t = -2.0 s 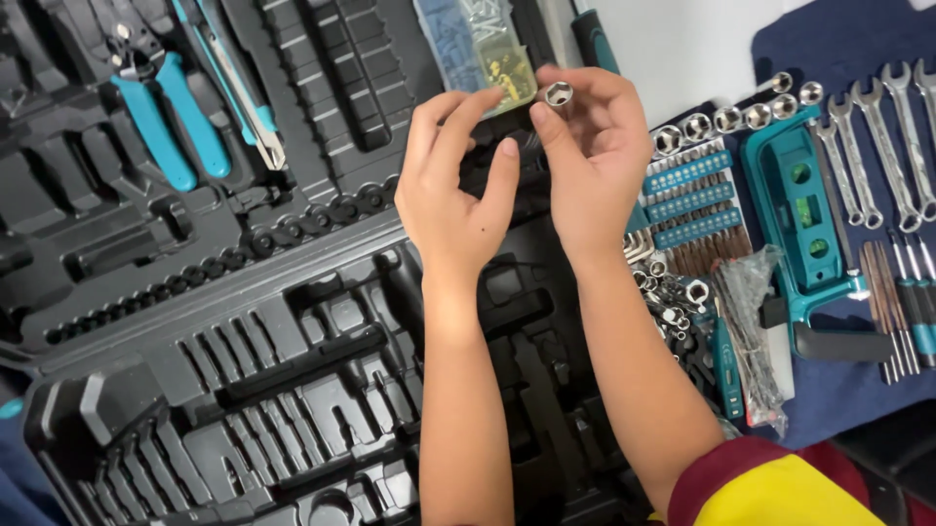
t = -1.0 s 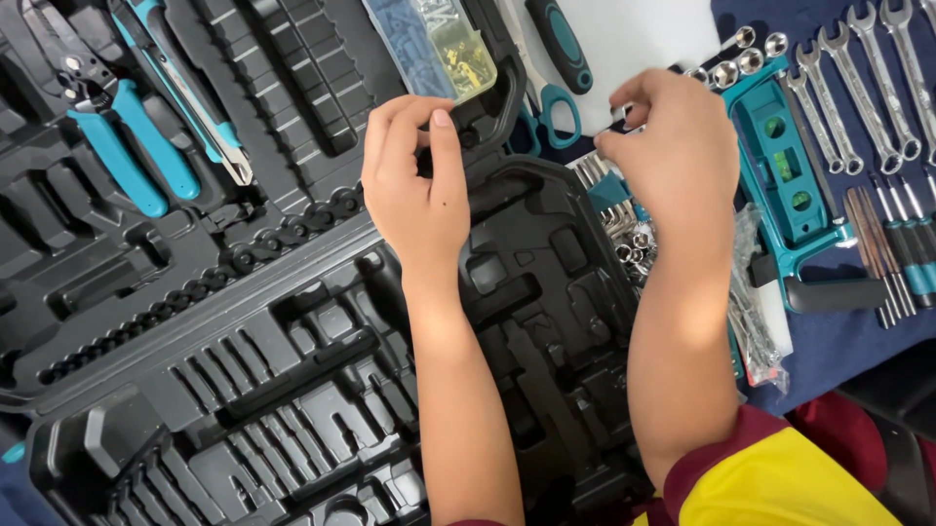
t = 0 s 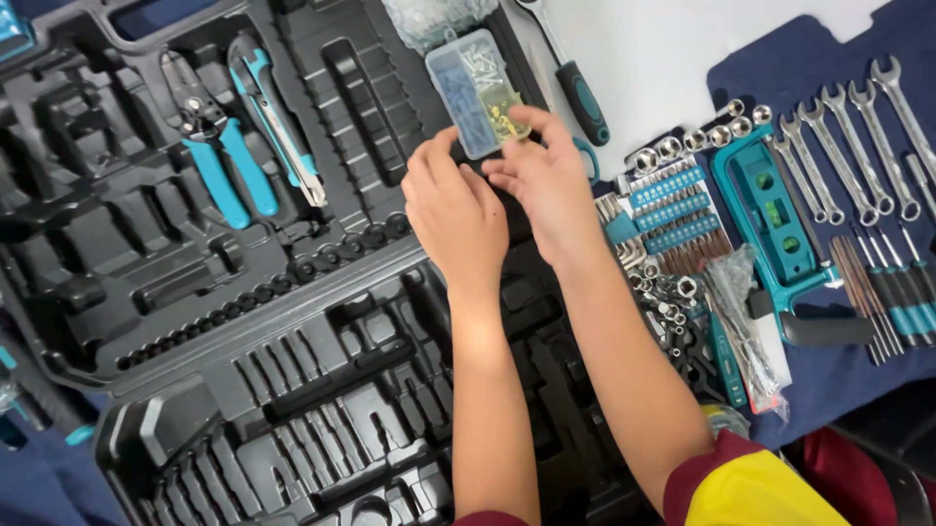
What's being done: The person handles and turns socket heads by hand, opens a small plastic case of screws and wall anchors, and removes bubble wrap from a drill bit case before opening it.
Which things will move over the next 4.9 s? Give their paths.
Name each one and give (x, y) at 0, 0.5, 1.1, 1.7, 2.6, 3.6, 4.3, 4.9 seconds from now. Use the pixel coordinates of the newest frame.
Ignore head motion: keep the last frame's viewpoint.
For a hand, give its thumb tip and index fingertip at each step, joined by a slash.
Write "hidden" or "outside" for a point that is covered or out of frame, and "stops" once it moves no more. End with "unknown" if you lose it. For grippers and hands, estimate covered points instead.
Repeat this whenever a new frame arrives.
small clear plastic case of screws and wall anchors: (477, 94) (477, 94) (483, 83) (482, 120) (454, 176) (437, 202) stops
left hand: (468, 171)/(453, 133) (486, 174)/(467, 131) (480, 186)/(468, 126) (470, 164)/(429, 128) (345, 218)/(400, 128) (327, 233)/(405, 131) (347, 228)/(415, 137) (348, 223)/(407, 140)
right hand: (510, 143)/(507, 116) (506, 142)/(512, 134) (500, 133)/(503, 123) (513, 159)/(511, 129) (510, 180)/(493, 185) (493, 200)/(466, 193) (507, 203)/(483, 188) (507, 195)/(490, 192)

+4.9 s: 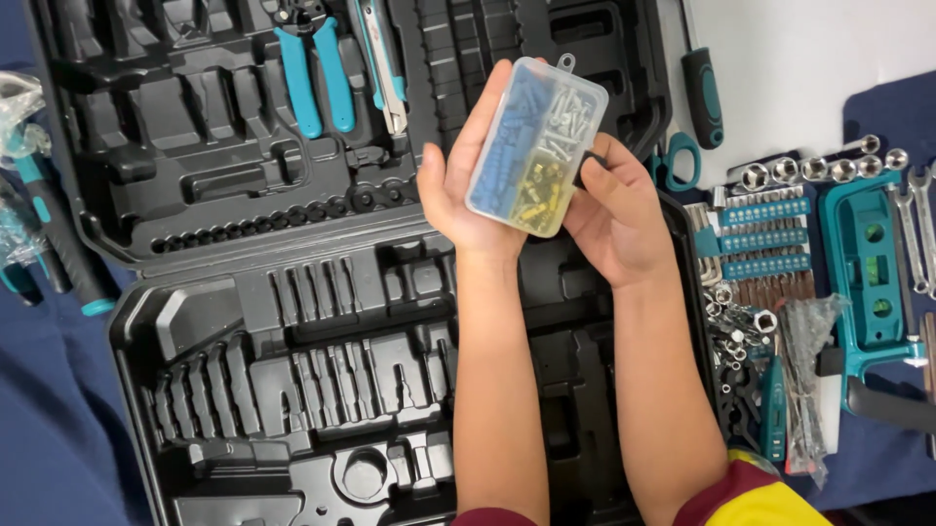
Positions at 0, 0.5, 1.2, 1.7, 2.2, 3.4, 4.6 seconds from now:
small clear plastic case of screws and wall anchors: (537, 148) (561, 169) (566, 142) (559, 141) (473, 292) outside outside
left hand: (422, 145)/(504, 70) (431, 105)/(559, 75) (404, 133)/(503, 111) (542, 217)/(483, 111) (464, 355)/(405, 292) outside/(448, 504) outside/(472, 517)
right hand: (600, 158)/(579, 151) (617, 190)/(643, 100) (634, 141)/(630, 82) (615, 145)/(633, 110) (517, 330)/(511, 227) outside/(549, 482) outside/(553, 494)

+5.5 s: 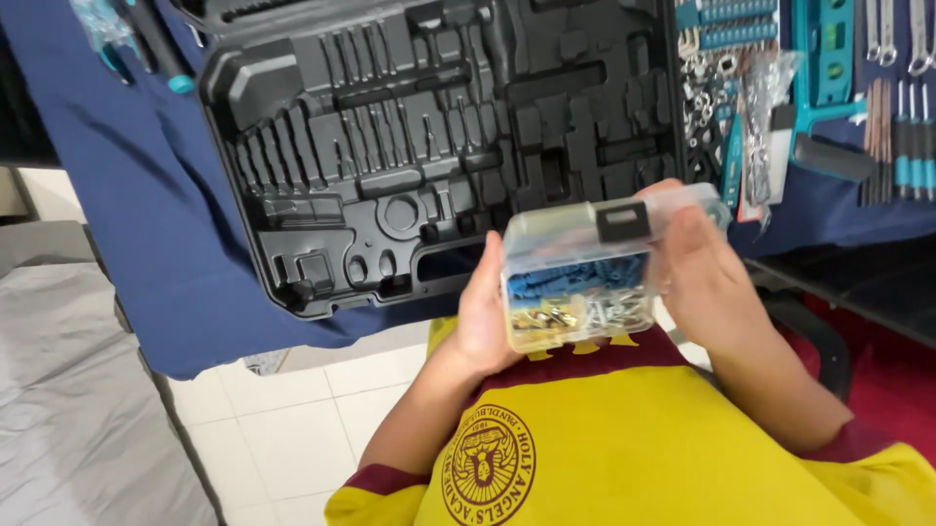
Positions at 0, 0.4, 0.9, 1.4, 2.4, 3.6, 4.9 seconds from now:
small clear plastic case of screws and wall anchors: (579, 298) (537, 358) (405, 403) (369, 383) (376, 348) (453, 352) (458, 352)
left hand: (487, 233)/(581, 241) (446, 275)/(578, 303) (304, 332)/(474, 346) (251, 320)/(429, 311) (261, 329)/(409, 277) (354, 303)/(463, 305) (362, 303)/(473, 306)
right hand: (679, 210)/(626, 226) (610, 271)/(622, 251) (471, 307)/(504, 259) (423, 369)/(426, 350) (411, 384)/(418, 360) (454, 355)/(423, 328) (462, 389)/(458, 366)

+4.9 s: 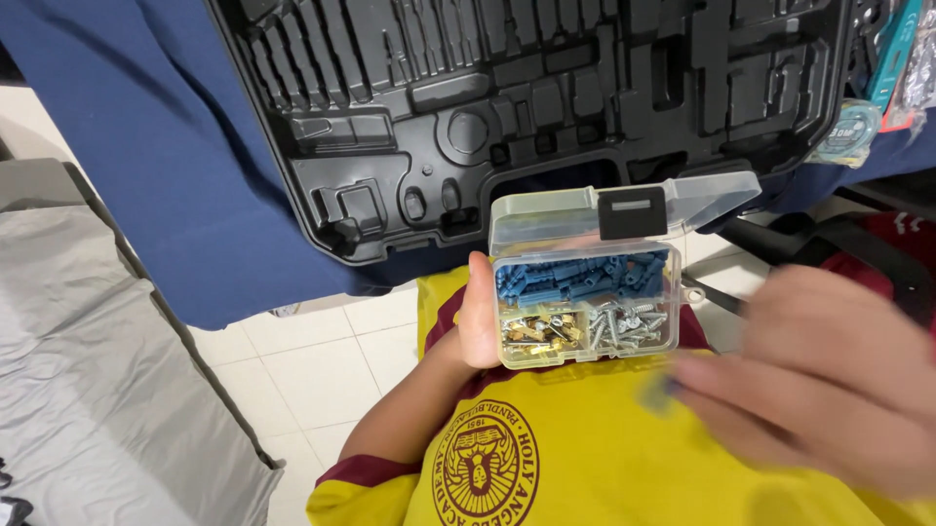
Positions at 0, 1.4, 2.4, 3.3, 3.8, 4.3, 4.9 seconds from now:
small clear plastic case of screws and wall anchors: (586, 305) (575, 297) (566, 297) (551, 282) (570, 278) (563, 240) (523, 185)
left hand: (465, 251)/(591, 247) (452, 244)/(580, 243) (449, 236)/(577, 230) (415, 228)/(594, 213) (447, 215)/(605, 208) (447, 178)/(565, 177) (427, 147)/(494, 128)
right hand: (651, 366)/(662, 342) (611, 290)/(624, 260) (605, 283)/(609, 265) (607, 303)/(611, 266) (562, 329)/(534, 311) (538, 288)/(511, 271) (500, 227)/(498, 208)

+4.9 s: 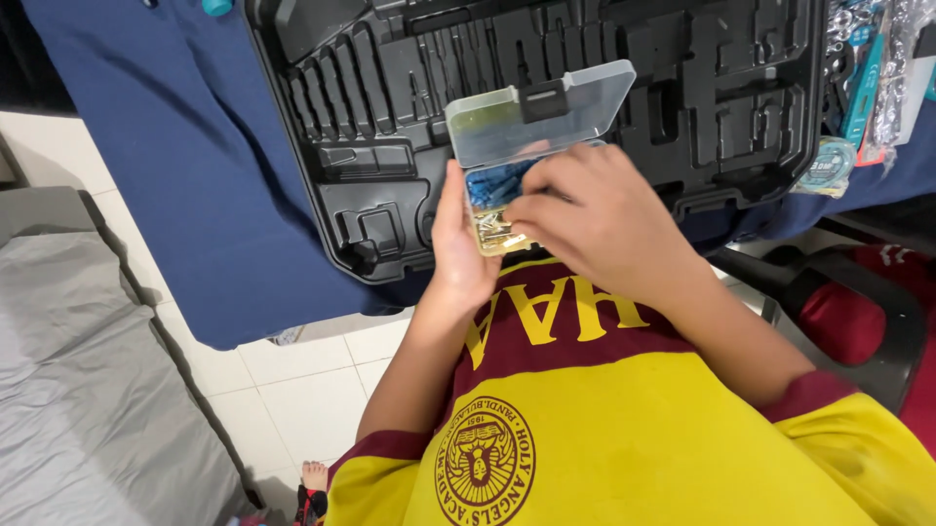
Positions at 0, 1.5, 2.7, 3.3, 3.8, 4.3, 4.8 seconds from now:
small clear plastic case of screws and wall anchors: (538, 200) (531, 209) (526, 209) (529, 212) (540, 222) (530, 213) (567, 168)
left hand: (451, 164)/(512, 149) (440, 170)/(520, 153) (436, 174)/(505, 151) (440, 175)/(506, 155) (456, 184)/(532, 170) (442, 183)/(526, 168) (447, 192)/(492, 160)
right hand: (521, 233)/(520, 215) (556, 232)/(559, 216) (557, 240)/(567, 218) (580, 214)/(587, 199) (653, 155)/(625, 112) (573, 220)/(583, 177) (621, 176)/(614, 136)

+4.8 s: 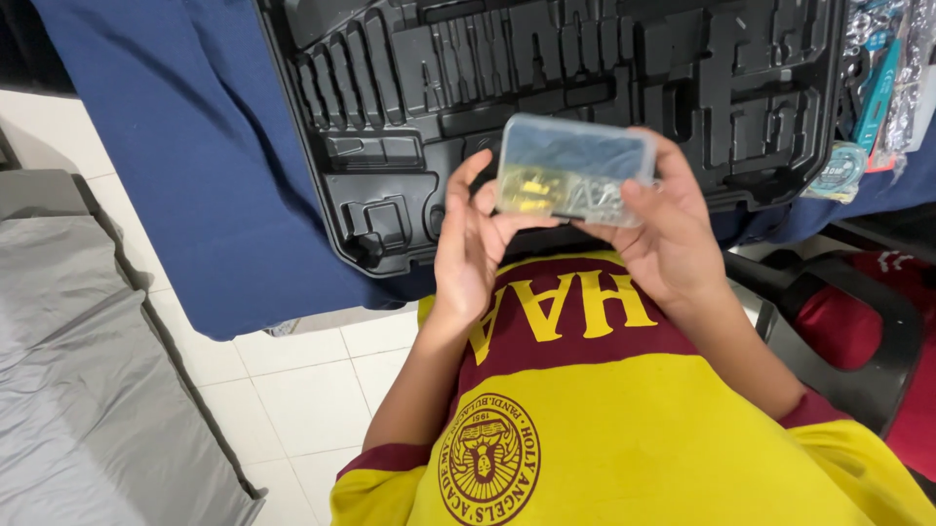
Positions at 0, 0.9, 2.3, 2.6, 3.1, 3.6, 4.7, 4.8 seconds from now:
small clear plastic case of screws and wall anchors: (576, 172) (574, 165) (613, 191) (626, 188) (617, 196) (602, 204) (620, 203) (609, 205)
left hand: (455, 194)/(500, 162) (552, 228)/(549, 218) (616, 248)/(554, 154) (622, 254)/(563, 154) (602, 273)/(554, 184) (603, 279)/(573, 216) (609, 277)/(565, 214) (601, 283)/(564, 222)
right hand: (630, 182)/(623, 141) (629, 180)/(627, 141) (711, 218)/(660, 115) (647, 251)/(698, 114) (616, 256)/(698, 132) (620, 284)/(635, 228) (619, 262)/(658, 155) (616, 267)/(659, 157)

